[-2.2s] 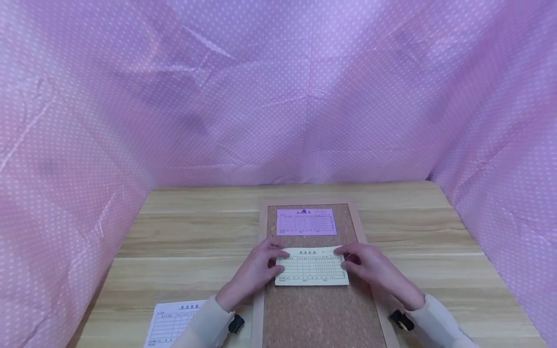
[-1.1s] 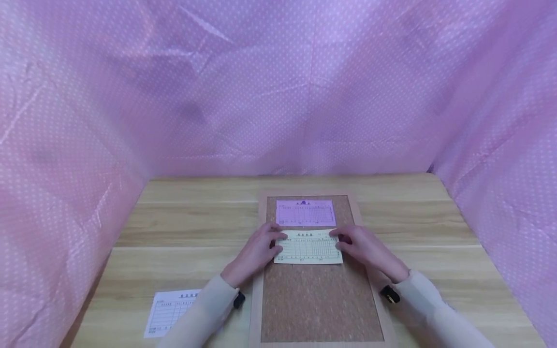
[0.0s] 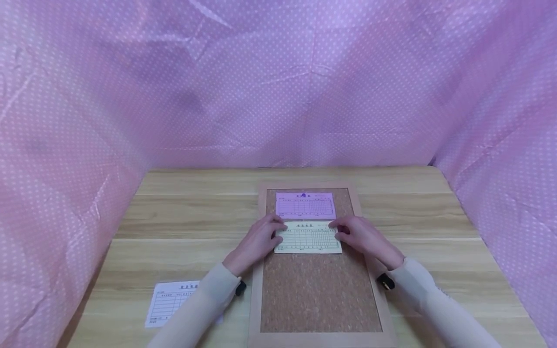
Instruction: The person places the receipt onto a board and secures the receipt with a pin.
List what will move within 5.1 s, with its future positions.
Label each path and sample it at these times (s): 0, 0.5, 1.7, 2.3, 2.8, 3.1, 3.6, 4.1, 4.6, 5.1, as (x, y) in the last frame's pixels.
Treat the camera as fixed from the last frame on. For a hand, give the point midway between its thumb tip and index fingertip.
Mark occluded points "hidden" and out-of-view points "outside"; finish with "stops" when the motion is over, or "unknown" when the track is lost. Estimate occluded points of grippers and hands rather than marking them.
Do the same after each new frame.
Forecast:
right hand: (332, 232) (332, 233) (333, 236) (334, 235) (334, 236) (334, 236) (347, 231) (372, 227) (390, 228) (394, 234)

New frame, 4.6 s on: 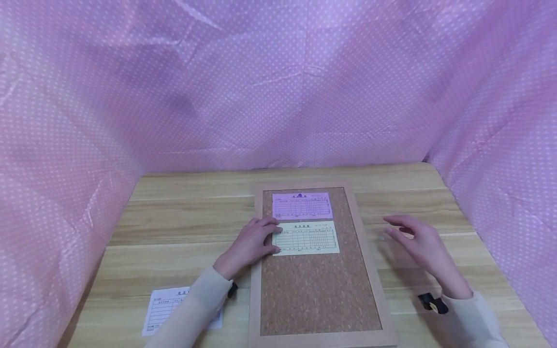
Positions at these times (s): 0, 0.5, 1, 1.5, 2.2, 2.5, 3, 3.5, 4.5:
clear push pin: hidden (385, 239) (385, 239) (382, 239) (382, 239) (382, 240) (376, 234) (364, 235) (334, 233)
right hand: (386, 226) (391, 232) (387, 239) (383, 240) (385, 241) (385, 241) (379, 236) (366, 236) (336, 236)

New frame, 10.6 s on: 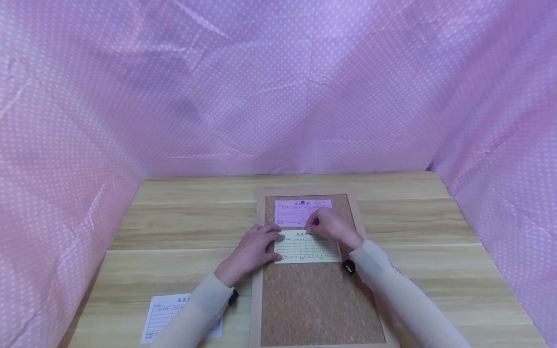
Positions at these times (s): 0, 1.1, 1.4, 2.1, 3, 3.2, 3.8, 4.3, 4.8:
left hand: (281, 250) (281, 250) (281, 250) (279, 252) (256, 258) (243, 261) (197, 275) (160, 287) (151, 302)
right hand: (306, 233) (307, 232) (312, 228) (330, 242) (335, 253) stops

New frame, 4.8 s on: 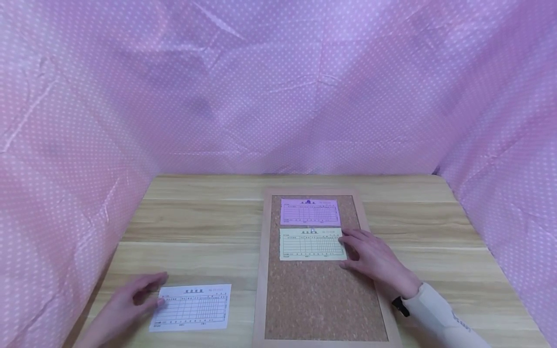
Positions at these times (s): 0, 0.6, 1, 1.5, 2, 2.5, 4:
white receipt: (191, 307) (188, 311) (186, 307) (188, 302) (205, 274) (247, 260) (313, 253)
left hand: (160, 291) (163, 299) (161, 302) (160, 291) (177, 269) (215, 259) (279, 251)

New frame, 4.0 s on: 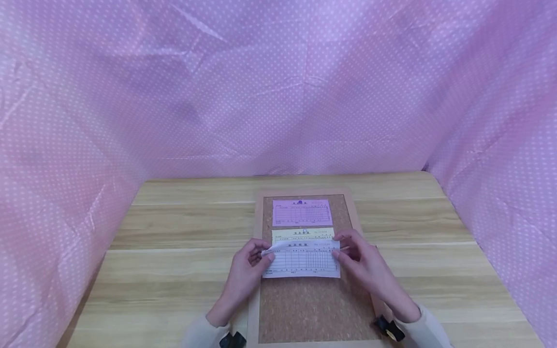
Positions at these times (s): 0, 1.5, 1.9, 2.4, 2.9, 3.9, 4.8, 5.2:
white receipt: (301, 259) (310, 279) stops
left hand: (270, 254) (277, 273) (279, 275) (282, 276) (281, 276) (280, 286) stops
right hand: (334, 250) (337, 270) (337, 272) (335, 274) (335, 274) (337, 274) (363, 255) (379, 249)

